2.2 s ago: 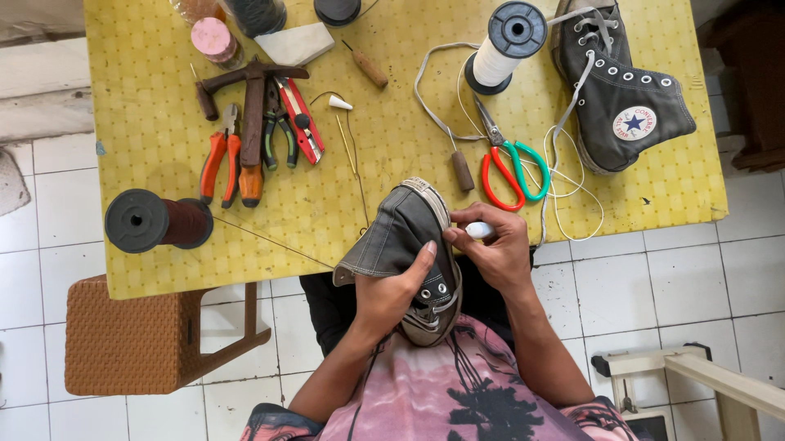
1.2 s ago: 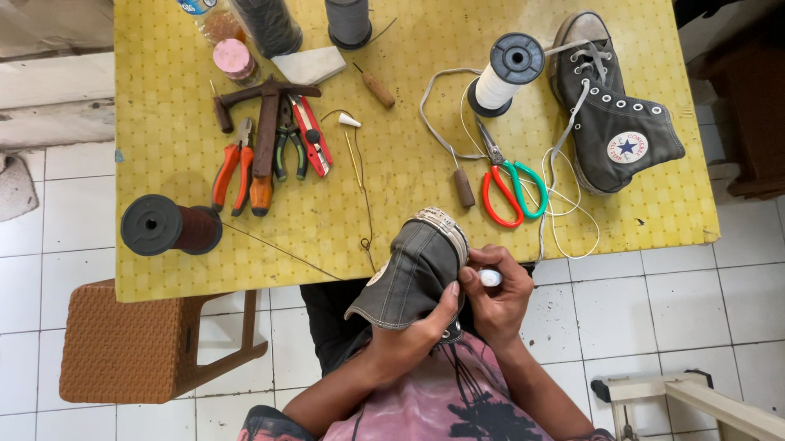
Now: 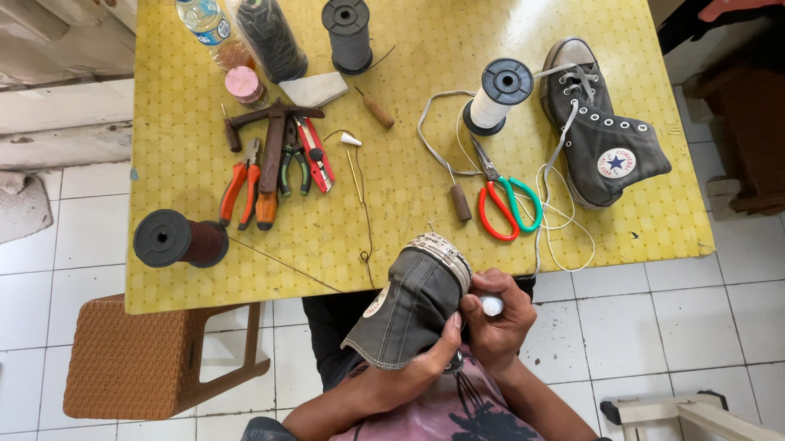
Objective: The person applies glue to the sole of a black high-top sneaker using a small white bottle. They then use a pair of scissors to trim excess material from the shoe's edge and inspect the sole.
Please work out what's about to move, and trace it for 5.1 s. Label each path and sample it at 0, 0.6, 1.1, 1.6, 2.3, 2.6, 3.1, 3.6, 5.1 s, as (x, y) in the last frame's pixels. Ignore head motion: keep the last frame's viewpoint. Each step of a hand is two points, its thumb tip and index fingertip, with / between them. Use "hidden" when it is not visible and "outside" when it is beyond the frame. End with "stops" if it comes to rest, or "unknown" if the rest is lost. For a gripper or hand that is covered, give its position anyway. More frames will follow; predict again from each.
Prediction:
black high-top sneaker: (413, 300) (410, 284) (405, 280) (394, 294) (402, 315) (405, 308) (406, 290) (416, 293) (395, 246)
small white glue bottle: (491, 304) (484, 292) (482, 284) (489, 299) (532, 297) (530, 290) (525, 277) (530, 278) (502, 266)
left hand: (464, 329)/(470, 312) (448, 302)/(443, 286) (439, 294)/(435, 280) (440, 325)/(432, 307) (427, 342)/(449, 324) (404, 342)/(417, 330) (474, 354)/(470, 320) (410, 285)/(419, 277) (461, 289)/(445, 272)
right hand: (470, 304)/(476, 291) (459, 287)/(467, 281) (458, 279)/(460, 276) (465, 299)/(459, 294) (491, 295)/(484, 296) (508, 303)/(488, 273) (490, 283)/(487, 268) (500, 293)/(495, 275) (470, 261)/(471, 249)

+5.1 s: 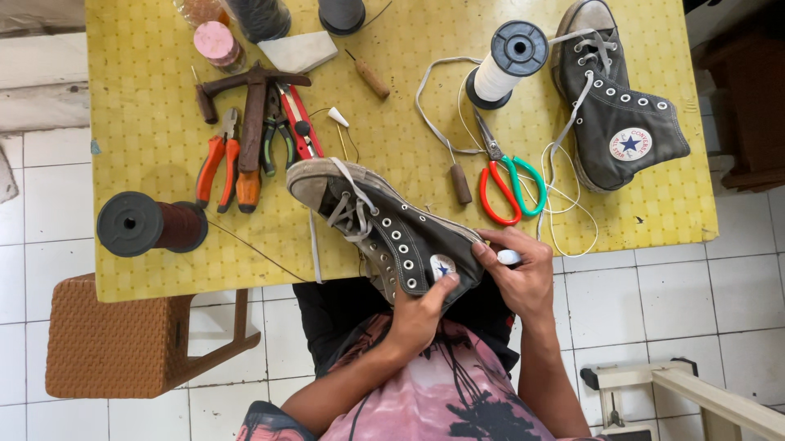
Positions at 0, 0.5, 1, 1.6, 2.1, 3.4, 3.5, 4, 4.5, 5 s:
small white glue bottle: (508, 257) (505, 256) (486, 255) (481, 254) (480, 252) (480, 262) (479, 262) (477, 263) (476, 263) (502, 248)
left hand: (462, 280)/(446, 261) (471, 260)/(452, 261) (465, 250)/(450, 261) (473, 252)/(447, 251) (467, 247)/(437, 250) (468, 250)/(443, 250) (468, 250)/(440, 248) (471, 253)/(442, 245) (472, 259)/(438, 242) (473, 274)/(438, 258)
right hand: (473, 250)/(474, 237) (469, 253)/(473, 234) (456, 244)/(457, 239) (453, 242)/(457, 239) (450, 242)/(454, 237) (476, 270)/(482, 261) (473, 271)/(480, 262) (472, 272)/(479, 265) (473, 272)/(478, 264) (481, 257)/(491, 242)

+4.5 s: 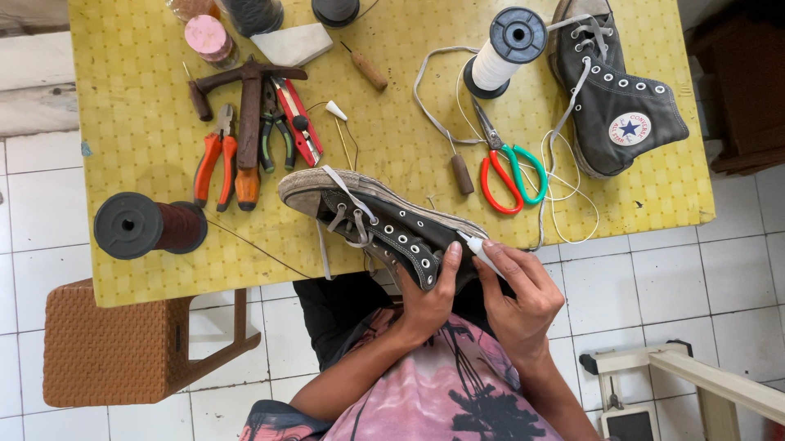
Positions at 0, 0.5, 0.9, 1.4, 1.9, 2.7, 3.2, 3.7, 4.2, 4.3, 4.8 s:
small white glue bottle: (482, 252) (507, 237) (465, 227) (484, 234) (477, 237) (475, 272) (508, 242) (491, 235) (483, 247) (480, 249) (461, 253)
left hand: (477, 249)/(442, 233) (478, 264)/(443, 249) (475, 275)/(449, 260) (470, 271)/(447, 254) (464, 279)/(447, 265) (472, 281)/(453, 269) (475, 291)/(454, 279) (469, 284)/(436, 264) (452, 283)/(430, 263) (452, 286)/(432, 268) (453, 289)/(432, 275)
right hand: (480, 262)/(484, 253) (485, 247)/(495, 231) (462, 240)/(460, 217) (483, 249)/(480, 230) (477, 252)/(473, 233) (462, 285)/(465, 270) (492, 254)/(492, 239) (457, 249)/(460, 243) (456, 255)/(460, 255) (458, 258)/(461, 257) (453, 266)/(466, 259)

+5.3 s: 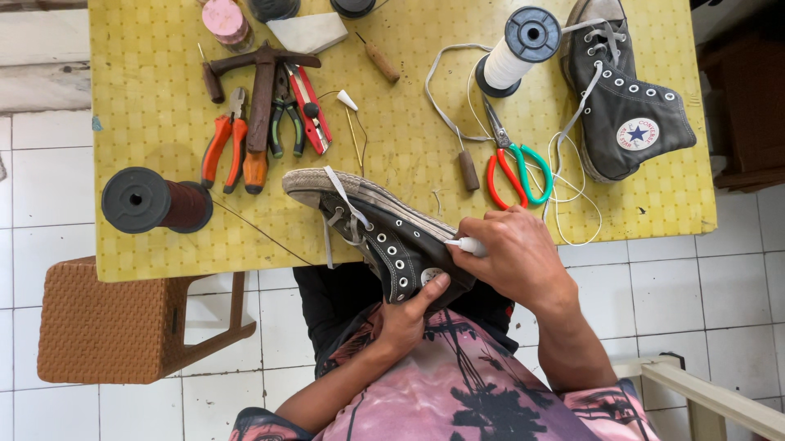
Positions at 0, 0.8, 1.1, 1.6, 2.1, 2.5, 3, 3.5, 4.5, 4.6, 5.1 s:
black high-top sneaker: (388, 233) (387, 234) (388, 233) (394, 241) (389, 235) (413, 243) (419, 232) (417, 229) (412, 235) stops
small white glue bottle: (469, 245) (489, 244) (483, 248) (494, 248) (490, 249) (493, 236) (499, 239) (494, 242) (502, 274) (503, 277) (496, 271)
left hand: (450, 279)/(431, 265) (451, 275)/(430, 255) (451, 277)/(431, 256) (371, 287)/(398, 255) (362, 285)/(391, 243) (456, 329)/(422, 263) (465, 323)/(407, 237) (458, 311)/(424, 246) (409, 259)/(399, 229) (411, 257)/(402, 230) (413, 255)/(395, 218)
right hand: (456, 256)/(468, 252) (465, 255)/(463, 254) (465, 256)/(466, 252) (462, 252)/(462, 248) (453, 252)/(460, 251) (455, 242)/(455, 221) (461, 235)/(462, 218) (461, 237)/(456, 215) (469, 280)/(460, 253) (473, 283)/(463, 255) (464, 279)/(461, 254)

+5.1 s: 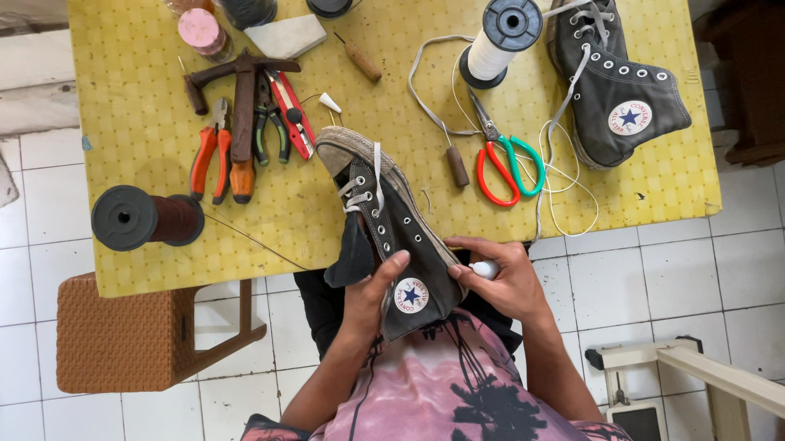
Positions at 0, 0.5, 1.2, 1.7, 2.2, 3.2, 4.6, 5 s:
black high-top sneaker: (392, 235) (389, 230) (385, 232) (387, 231) (397, 229) (407, 206) (410, 264) (401, 248)
small white glue bottle: (485, 268) (473, 258) (433, 208) (461, 241) (499, 285) (515, 262) (529, 284) (496, 260)
left hand: (397, 257)/(380, 220) (414, 259)/(371, 215) (420, 254)/(392, 219) (410, 254)/(376, 213) (416, 252)/(391, 223) (461, 258)/(459, 236) (451, 302)/(419, 284) (448, 263)/(420, 238)
right hand: (452, 278)/(448, 253) (441, 263)/(441, 249) (401, 206)/(407, 204) (426, 252)/(428, 238) (467, 290)/(465, 269) (486, 268)/(477, 242) (492, 276)/(500, 266) (458, 260)/(465, 252)

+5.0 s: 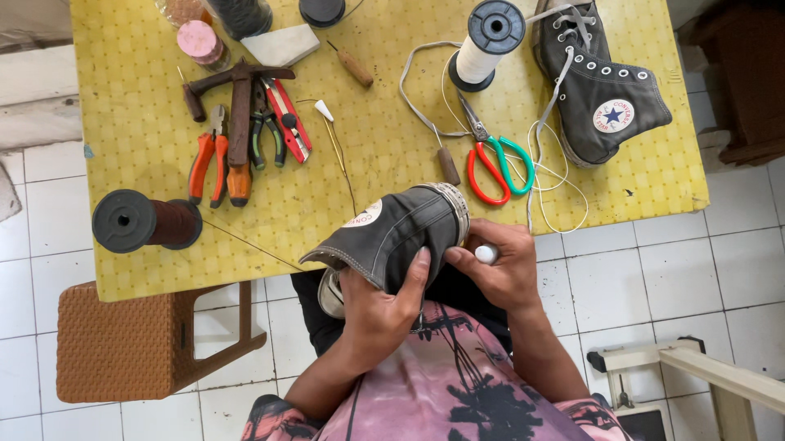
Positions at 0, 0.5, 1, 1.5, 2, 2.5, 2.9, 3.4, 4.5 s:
black high-top sneaker: (392, 243) (397, 222) (411, 238) (413, 241) (424, 240) (430, 240) (422, 239) (409, 245) (393, 222)
small white glue bottle: (486, 254) (473, 231) (475, 235) (479, 238) (493, 236) (499, 233) (493, 251) (486, 272) (498, 274)
left hand: (437, 254)/(410, 231) (434, 248)/(411, 207) (434, 233)/(406, 206) (446, 245)/(417, 220) (464, 220)/(435, 196) (460, 225)/(441, 195) (453, 225)/(428, 195) (450, 287)/(439, 256) (455, 264)/(433, 256)
right hand: (449, 254)/(455, 246) (440, 233)/(446, 231) (444, 237)/(447, 220) (456, 237)/(452, 219) (472, 231)/(464, 222) (477, 227)/(463, 224) (469, 247)/(461, 227) (462, 268)/(452, 247) (462, 274)/(468, 249)

